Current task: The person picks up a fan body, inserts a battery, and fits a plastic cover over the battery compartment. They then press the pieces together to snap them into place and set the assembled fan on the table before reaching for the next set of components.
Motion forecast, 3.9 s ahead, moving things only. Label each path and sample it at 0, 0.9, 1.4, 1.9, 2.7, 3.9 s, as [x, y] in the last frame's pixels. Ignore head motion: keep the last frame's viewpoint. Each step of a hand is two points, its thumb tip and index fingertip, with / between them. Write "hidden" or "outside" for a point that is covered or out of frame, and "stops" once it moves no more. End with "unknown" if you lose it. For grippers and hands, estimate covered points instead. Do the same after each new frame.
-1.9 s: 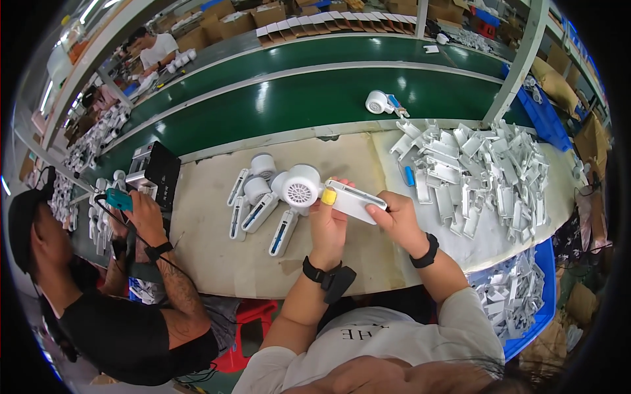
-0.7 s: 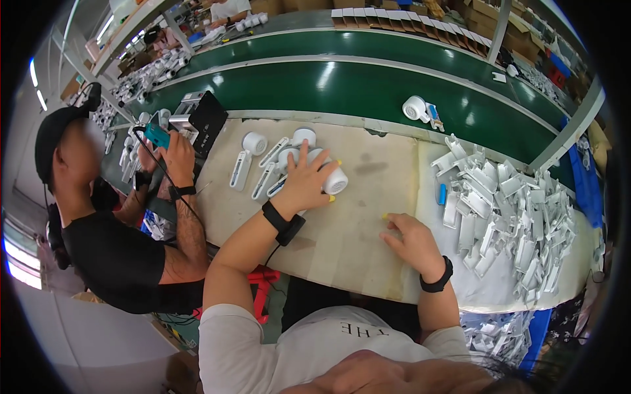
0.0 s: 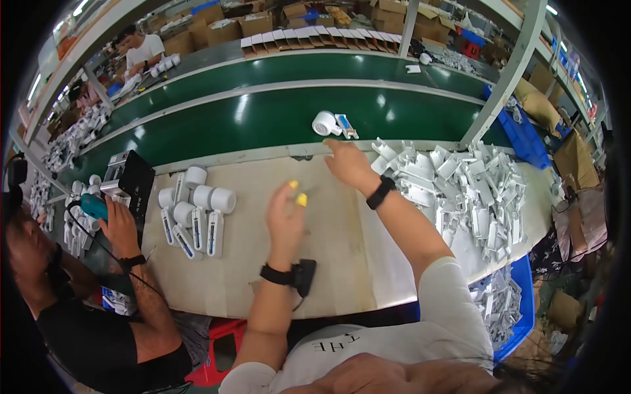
white fan body with blue battery: [333, 124] [324, 176] [349, 203] [345, 215] stops
left hand: [298, 202]/[289, 184] [332, 210]/[308, 187] [322, 207]/[325, 201] [333, 220]/[341, 216] [334, 223]/[339, 220] [336, 228]/[338, 224]
right hand: [326, 162]/[327, 146] [328, 177]/[321, 181] [381, 190]/[361, 188] [370, 208]/[362, 181] [370, 220]/[362, 180] [368, 219]/[363, 181]

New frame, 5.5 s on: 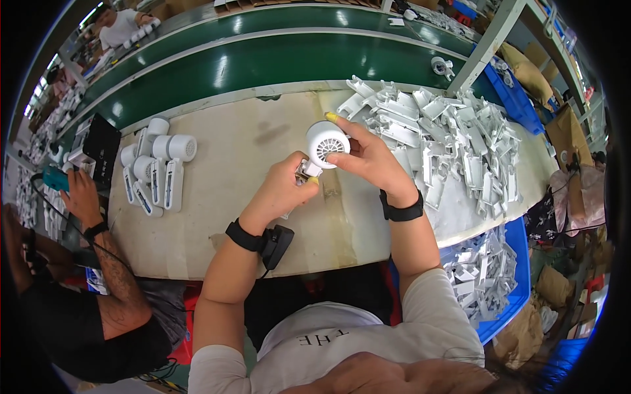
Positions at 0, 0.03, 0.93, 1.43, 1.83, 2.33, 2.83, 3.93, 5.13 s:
white fan body with blue battery: [317, 161] [317, 160] [289, 143] [303, 149] [318, 152] stops
left hand: [315, 184]/[314, 171] [314, 184]/[314, 171] [286, 142]/[296, 134] [297, 148]/[303, 136] [301, 165]/[311, 157] [300, 164]/[311, 159] [301, 166]/[309, 161] [317, 183]/[314, 169] [312, 171]/[316, 164]
right hand: [332, 159]/[331, 121] [332, 159]/[331, 121] [319, 155]/[318, 131] [333, 145]/[337, 116] [344, 153]/[335, 116] [346, 155]/[336, 113] [343, 156]/[334, 116] [333, 160]/[329, 119] [348, 137]/[336, 115]

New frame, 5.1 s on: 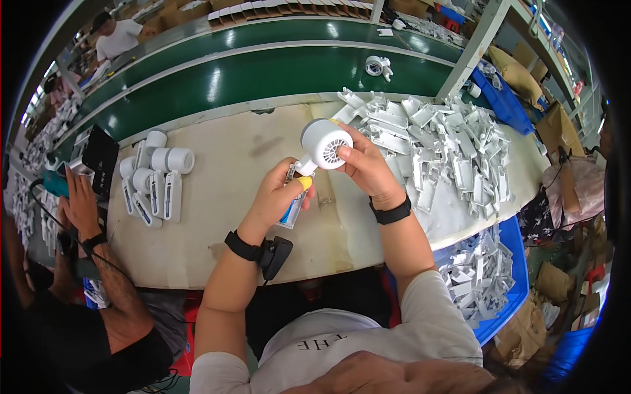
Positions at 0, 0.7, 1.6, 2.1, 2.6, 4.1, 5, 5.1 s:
white fan body with blue battery: [312, 164] [317, 173] [323, 175] [321, 176] [320, 173] [316, 176] [290, 157] [290, 156]
left hand: [306, 180]/[310, 174] [310, 192]/[309, 183] [307, 180]/[311, 180] [305, 182]/[310, 180] [307, 185]/[309, 180] [317, 180]/[321, 179] [300, 169]/[302, 149] [301, 167]/[303, 148]
right hand: [340, 147]/[328, 126] [345, 179]/[333, 128] [357, 170]/[341, 123] [355, 170]/[340, 121] [356, 171]/[337, 123] [333, 156]/[324, 134] [320, 171]/[318, 153] [320, 172]/[317, 157]

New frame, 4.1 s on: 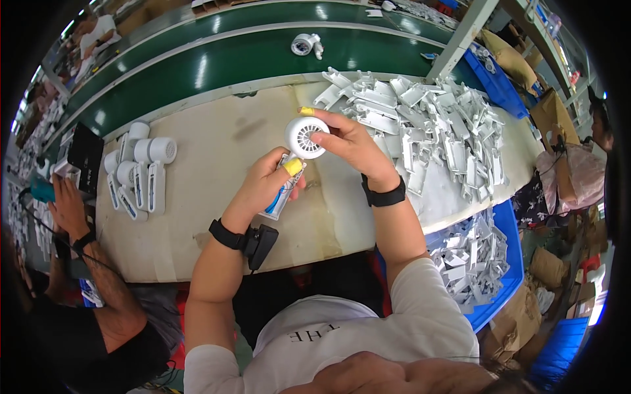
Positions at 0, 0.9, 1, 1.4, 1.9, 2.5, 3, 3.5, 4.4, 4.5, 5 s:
white fan body with blue battery: [297, 160] [268, 140] [268, 139] [265, 140] [267, 145] [265, 142] [276, 140] [277, 139] [264, 142] [264, 146] [241, 141]
white plastic battery cover: hidden hidden hidden hidden hidden hidden [413, 168] [383, 133] [288, 152] [287, 153] [273, 148]
left hand: [298, 163]/[302, 162] [279, 152]/[281, 132] [280, 150]/[282, 130] [276, 146]/[275, 124] [281, 154]/[278, 132] [268, 147]/[270, 126] [272, 145]/[282, 125] [270, 143]/[282, 128] [267, 148]/[270, 131] [269, 151]/[271, 134] [245, 141]/[246, 123]
right hand: [314, 137]/[303, 115] [299, 154]/[296, 135] [300, 155]/[295, 139] [301, 157]/[292, 131] [300, 162]/[298, 127] [407, 170]/[429, 151] [426, 163]/[431, 143] [382, 146]/[394, 116] [295, 166]/[290, 125] [290, 165]/[285, 126] [288, 155]/[291, 157]

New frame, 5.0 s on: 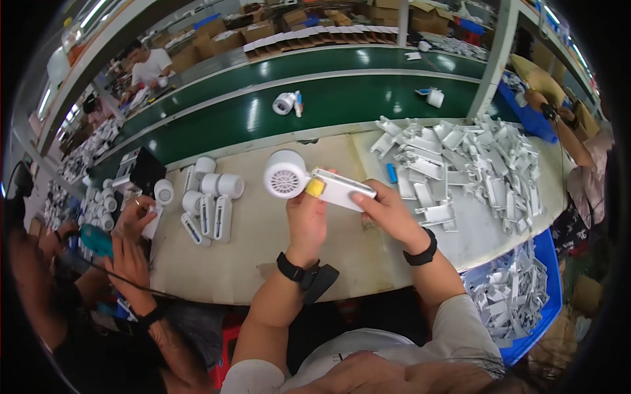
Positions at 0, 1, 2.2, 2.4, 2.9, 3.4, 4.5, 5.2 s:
white fan body with blue battery: [312, 183] [312, 184] [308, 180] [295, 189] [235, 216] stops
white fan body with blue battery: [288, 103] [288, 103] [288, 103] [288, 103] [288, 103] [245, 108] [355, 203] [360, 196]
white plastic battery cover: [343, 191] [346, 198] [329, 196] [312, 203] [267, 219] [226, 233] stops
left hand: [316, 183]/[317, 168] [319, 189]/[327, 171] [308, 182]/[314, 169] [295, 204]/[286, 190] [260, 155]/[253, 150] [240, 119]/[229, 121] [333, 185]/[337, 172] [347, 197]/[352, 193]
right hand: [353, 197]/[355, 199] [355, 208]/[364, 208] [337, 219]/[342, 205] [344, 229]/[343, 205] [356, 333]/[315, 339] [389, 217]/[372, 227] [361, 231]/[351, 185] [391, 202]/[387, 155]

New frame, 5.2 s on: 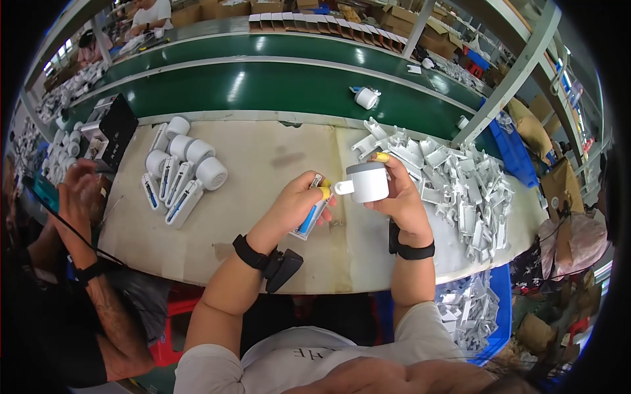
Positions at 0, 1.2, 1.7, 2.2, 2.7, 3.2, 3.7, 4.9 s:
white fan body with blue battery: [342, 192] [356, 191] [332, 177] [320, 167] [315, 171] [312, 171] [306, 168] [310, 177]
white plastic battery cover: [407, 226] [407, 226] [404, 223] [381, 197] [337, 186] [333, 184] [336, 205] hidden
left hand: [321, 189]/[328, 186] [342, 214]/[339, 203] [331, 179]/[342, 180] [323, 173]/[329, 164] [319, 179]/[324, 168] [317, 176]/[319, 158] [309, 170]/[318, 154] [320, 182]/[319, 165]
right hand: [367, 205]/[374, 156] [368, 192]/[359, 159] [398, 229]/[401, 201] [376, 210]/[385, 177] [334, 200]/[344, 157] [329, 194]/[335, 160] [333, 211]/[337, 185] [326, 192]/[334, 152]

